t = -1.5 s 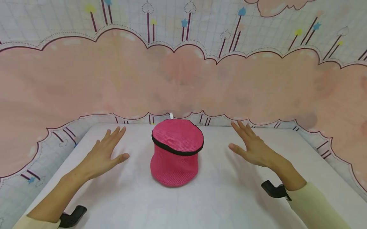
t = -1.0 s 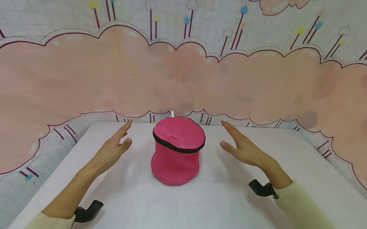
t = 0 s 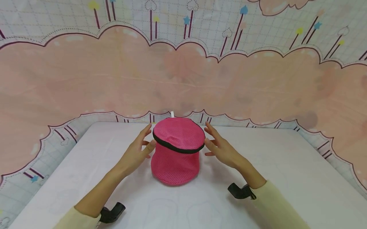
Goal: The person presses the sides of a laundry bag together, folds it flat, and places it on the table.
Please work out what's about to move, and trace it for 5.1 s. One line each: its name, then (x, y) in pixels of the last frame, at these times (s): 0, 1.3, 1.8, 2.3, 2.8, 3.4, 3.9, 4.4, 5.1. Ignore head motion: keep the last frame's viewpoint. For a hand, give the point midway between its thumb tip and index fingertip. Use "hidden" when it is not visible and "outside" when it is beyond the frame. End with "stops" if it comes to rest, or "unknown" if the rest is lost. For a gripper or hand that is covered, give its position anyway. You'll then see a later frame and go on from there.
left hand: (151, 132) (158, 130) (160, 133) (163, 137) (164, 139) (166, 142) (167, 144) (167, 146) (167, 147)
right hand: (199, 131) (190, 130) (186, 135) (184, 137) (182, 139) (180, 141) (180, 143) (179, 144) (179, 146)

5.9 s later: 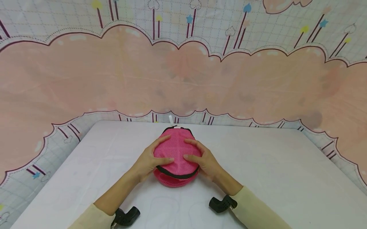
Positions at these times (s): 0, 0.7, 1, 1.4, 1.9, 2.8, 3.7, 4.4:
pink mesh laundry bag: (177, 157) (177, 157) (177, 157) (176, 157) (175, 159) (175, 159) (175, 164) (174, 165)
left hand: (169, 147) (168, 148) (169, 149) (167, 147) (164, 148) (170, 152) (168, 163) (168, 165)
right hand: (180, 147) (179, 149) (179, 149) (179, 149) (179, 150) (177, 145) (175, 153) (172, 155)

